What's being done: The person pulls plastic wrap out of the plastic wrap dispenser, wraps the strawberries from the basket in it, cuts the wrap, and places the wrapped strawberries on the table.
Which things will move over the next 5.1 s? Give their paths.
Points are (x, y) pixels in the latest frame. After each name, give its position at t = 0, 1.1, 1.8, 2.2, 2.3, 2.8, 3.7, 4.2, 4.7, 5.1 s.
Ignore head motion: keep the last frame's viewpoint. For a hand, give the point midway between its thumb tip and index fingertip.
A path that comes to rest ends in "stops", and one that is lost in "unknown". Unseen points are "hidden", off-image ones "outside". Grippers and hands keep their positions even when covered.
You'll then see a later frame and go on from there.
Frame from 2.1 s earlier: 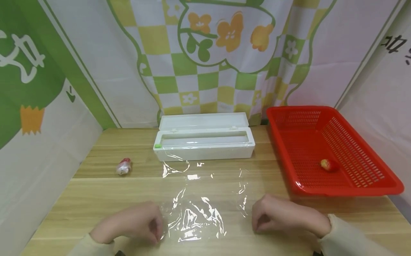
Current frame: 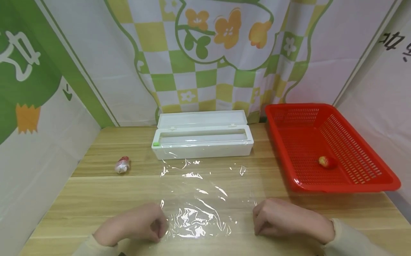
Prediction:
right hand: (251, 232) (271, 223) (293, 164) (304, 154) (306, 154) (310, 156) (309, 157) (311, 159) (313, 160) (313, 161)

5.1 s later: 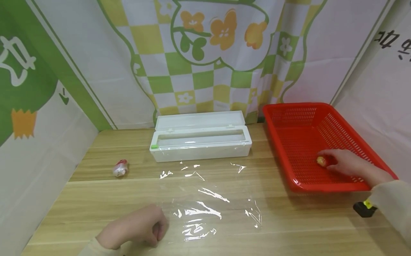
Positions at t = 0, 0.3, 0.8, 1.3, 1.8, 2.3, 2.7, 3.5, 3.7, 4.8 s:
red and yellow strawberry: (326, 161) (327, 162) (326, 162) (327, 161) (328, 160) (324, 156) (321, 153) (303, 144) (290, 147) (234, 188)
right hand: (312, 160) (311, 162) (311, 162) (311, 161) (313, 160) (310, 157) (306, 154) (290, 148) (278, 150) (222, 188)

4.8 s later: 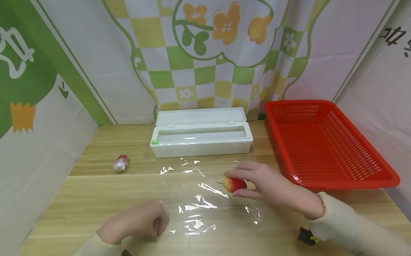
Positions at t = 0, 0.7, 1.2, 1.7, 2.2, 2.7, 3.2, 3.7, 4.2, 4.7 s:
red and yellow strawberry: (235, 185) (216, 200) (212, 207) (211, 209) stops
left hand: (150, 232) (150, 232) (150, 233) (150, 233) (149, 232) (150, 232) (172, 240) (171, 233) (171, 232) (171, 227)
right hand: (223, 184) (204, 200) (201, 207) stops

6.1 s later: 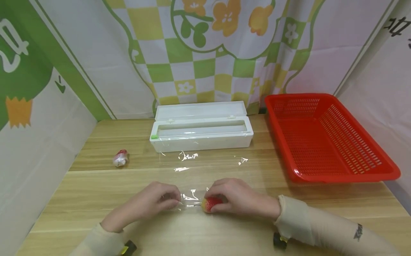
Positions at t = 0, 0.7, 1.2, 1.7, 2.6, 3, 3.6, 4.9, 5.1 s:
left hand: (174, 202) (162, 205) (150, 202) (176, 196) (205, 204) stops
right hand: (201, 204) (201, 204) (200, 202) (201, 202) (202, 198) (204, 198) (230, 201) (243, 189) (234, 196)

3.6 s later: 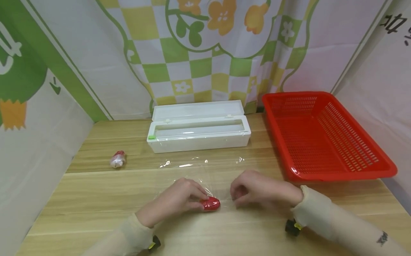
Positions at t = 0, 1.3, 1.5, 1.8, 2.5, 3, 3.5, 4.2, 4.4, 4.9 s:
red and yellow strawberry: (210, 204) (209, 204) (210, 204) (209, 203) (206, 202) (206, 200) (206, 198) (207, 194) (206, 193) (206, 191)
left hand: (201, 203) (201, 202) (201, 202) (201, 201) (201, 201) (202, 198) (201, 193) (199, 194) (200, 193) (200, 191)
right hand: (228, 201) (241, 189) (232, 196) (217, 207) (206, 207) (204, 203) (203, 199) (203, 193) (204, 193) (205, 188)

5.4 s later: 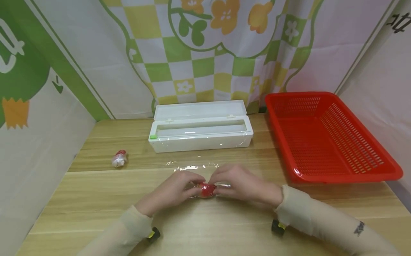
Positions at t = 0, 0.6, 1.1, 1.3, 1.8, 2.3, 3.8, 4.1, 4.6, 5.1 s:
red and yellow strawberry: (206, 190) (206, 191) (206, 189) (206, 188) (205, 187) (206, 183) (204, 176) (205, 174) (207, 172) (206, 169)
clear plastic wrap sheet: (204, 168) (204, 164) (204, 163) (204, 162) (203, 162) (203, 160) (203, 157) (202, 156) stops
left hand: (200, 185) (198, 185) (200, 185) (200, 189) (200, 185) (199, 181) (198, 175) (197, 172) stops
right hand: (204, 188) (202, 190) (203, 189) (203, 188) (205, 180) (202, 183) (202, 174) (201, 174) (201, 172) (201, 169)

